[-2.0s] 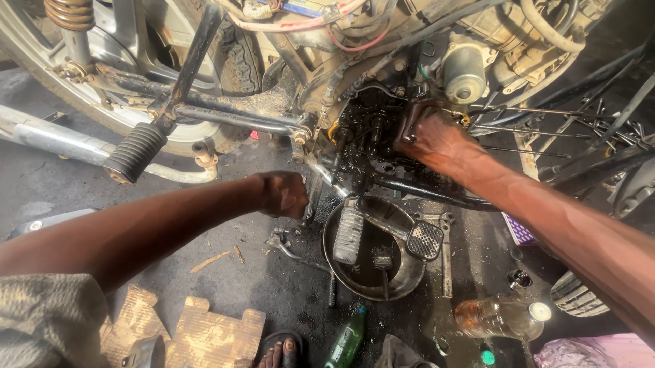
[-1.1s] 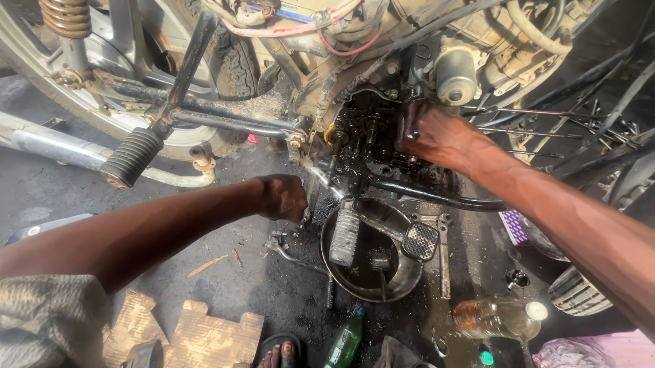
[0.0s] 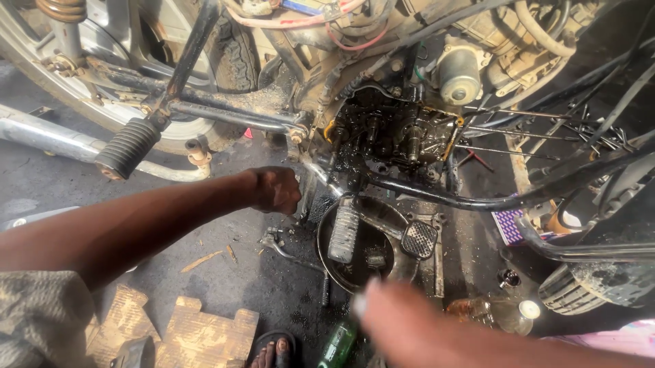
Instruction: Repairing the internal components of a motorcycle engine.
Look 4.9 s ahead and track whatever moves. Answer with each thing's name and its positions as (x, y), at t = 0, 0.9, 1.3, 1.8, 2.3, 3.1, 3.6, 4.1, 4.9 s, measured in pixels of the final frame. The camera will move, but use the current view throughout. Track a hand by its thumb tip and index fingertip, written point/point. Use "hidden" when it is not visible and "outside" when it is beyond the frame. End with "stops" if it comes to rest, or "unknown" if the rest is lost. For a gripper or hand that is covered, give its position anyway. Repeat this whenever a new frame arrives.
left hand: (272, 183)/(281, 189) (288, 186)/(291, 186) (293, 181)/(301, 186) (286, 181)/(297, 185) (287, 184)/(294, 185) (292, 188)/(295, 190) (297, 188)/(307, 190) (297, 186)/(306, 190) (289, 185)/(300, 188)
right hand: (373, 329)/(381, 328) (420, 190)/(409, 161) (440, 143)/(435, 131) (434, 148)/(421, 136) (413, 294)/(410, 295) (474, 147)/(467, 142) (460, 148)/(459, 145) (480, 138)/(467, 140) (447, 237)/(442, 230)

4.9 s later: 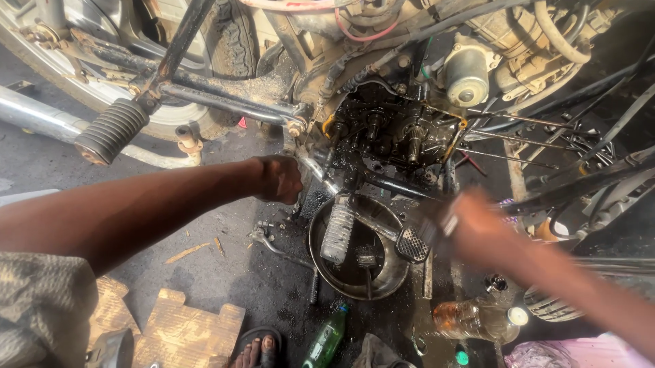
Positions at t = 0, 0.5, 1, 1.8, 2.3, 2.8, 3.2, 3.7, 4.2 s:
left hand: (280, 176)/(291, 179) (285, 175)/(295, 178) (293, 171)/(296, 173) (289, 166)/(301, 171) (311, 160)/(323, 141) (297, 127)/(319, 132) (304, 139)/(313, 138) (294, 142)/(298, 137) (300, 142)/(316, 135)
right hand: (439, 234)/(433, 227) (411, 314)/(388, 296) (453, 308)/(437, 310) (412, 192)/(412, 187) (400, 197)/(391, 164) (403, 203)/(408, 201) (401, 208)/(411, 209) (401, 211)/(409, 211) (400, 215)/(406, 213)

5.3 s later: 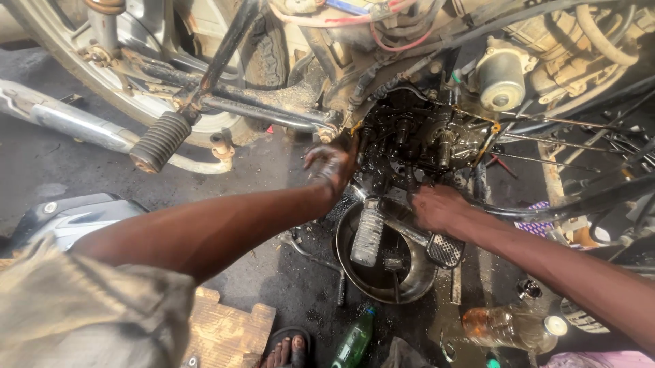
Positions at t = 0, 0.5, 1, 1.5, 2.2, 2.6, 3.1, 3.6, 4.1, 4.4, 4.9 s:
left hand: (322, 147)/(357, 140) (356, 122)/(367, 120) (370, 127)/(383, 131) (365, 122)/(379, 131) (331, 168)/(350, 146) (325, 165)/(355, 141) (318, 162)/(353, 138) (326, 179)/(354, 145) (339, 171)/(349, 166) (331, 172)/(341, 161) (334, 168)/(347, 154)
right hand: (424, 218)/(427, 219) (424, 218)/(428, 220) (426, 215)/(427, 219) (424, 214)/(425, 217) (423, 217)/(427, 223) (420, 214)/(423, 218) (422, 218)/(403, 183) (385, 188)/(380, 177) (385, 186)/(381, 178) (381, 181)/(380, 183) (370, 190)/(365, 174)

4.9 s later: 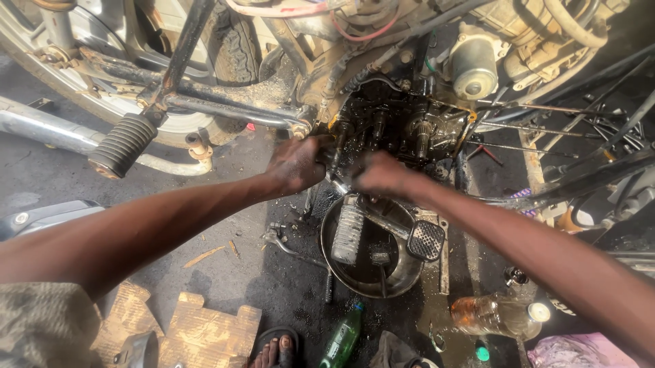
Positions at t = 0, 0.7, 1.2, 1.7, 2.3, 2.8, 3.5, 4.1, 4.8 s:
left hand: (314, 163)/(326, 148) (321, 174)/(329, 158) (327, 148)/(330, 148) (316, 182)/(322, 179) (303, 168)/(314, 160) (302, 158)/(303, 151) (293, 157)/(305, 164) (285, 163)/(301, 174) (278, 175)/(291, 185)
right hand: (352, 184)/(346, 167) (371, 191)/(365, 157) (383, 195)/(375, 154) (373, 197)/(367, 156) (376, 195)/(369, 163) (408, 202)/(397, 191) (483, 236)/(481, 221) (467, 206)/(433, 176) (469, 212)/(454, 193)

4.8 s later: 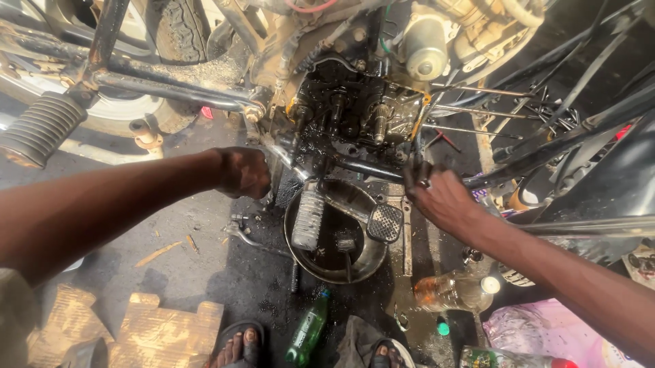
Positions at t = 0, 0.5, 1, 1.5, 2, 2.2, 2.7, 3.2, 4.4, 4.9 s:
small oily cleaning brush: (346, 252) (346, 252) (346, 252) (346, 252) (346, 252) (346, 252) (346, 252) (346, 252) (352, 243) (362, 245)
left hand: (241, 160)/(255, 170) (250, 165)/(263, 172) (246, 171)/(254, 175) (260, 152)/(273, 164) (259, 161)/(269, 169) (249, 162)/(263, 170) (252, 161)/(266, 169) (241, 165)/(256, 173) (229, 164)/(244, 175) (228, 166)/(246, 173)
right hand: (427, 186)/(412, 169) (421, 184)/(402, 162) (415, 192)/(411, 178) (443, 168)/(421, 141) (444, 148)/(441, 146) (448, 133)/(458, 137) (441, 123)/(444, 113) (461, 123)/(460, 123) (345, 259)/(346, 245) (348, 247)/(346, 233)

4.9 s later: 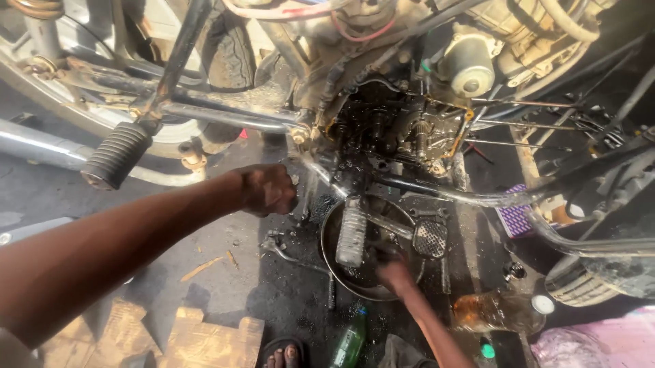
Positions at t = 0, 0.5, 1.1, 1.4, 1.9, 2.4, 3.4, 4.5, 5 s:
small oily cleaning brush: (383, 260) (424, 160) (440, 154) (440, 154) (437, 163) (431, 164) (452, 155) (370, 249) hidden
left hand: (256, 179)/(272, 186) (267, 176)/(269, 187) (270, 184)/(279, 189) (270, 186)/(279, 197) (272, 224)/(283, 216) (267, 173)/(278, 180) (280, 158)/(284, 163) (264, 165)/(266, 171) (269, 164)/(267, 173)
right hand: (368, 262)/(366, 248) (422, 172)/(412, 156) (454, 173)/(440, 152) (436, 177)/(430, 155) (444, 184)/(442, 157) (457, 192)/(430, 176) (451, 184)/(453, 162) (360, 260)/(363, 254) (387, 241)/(391, 229)

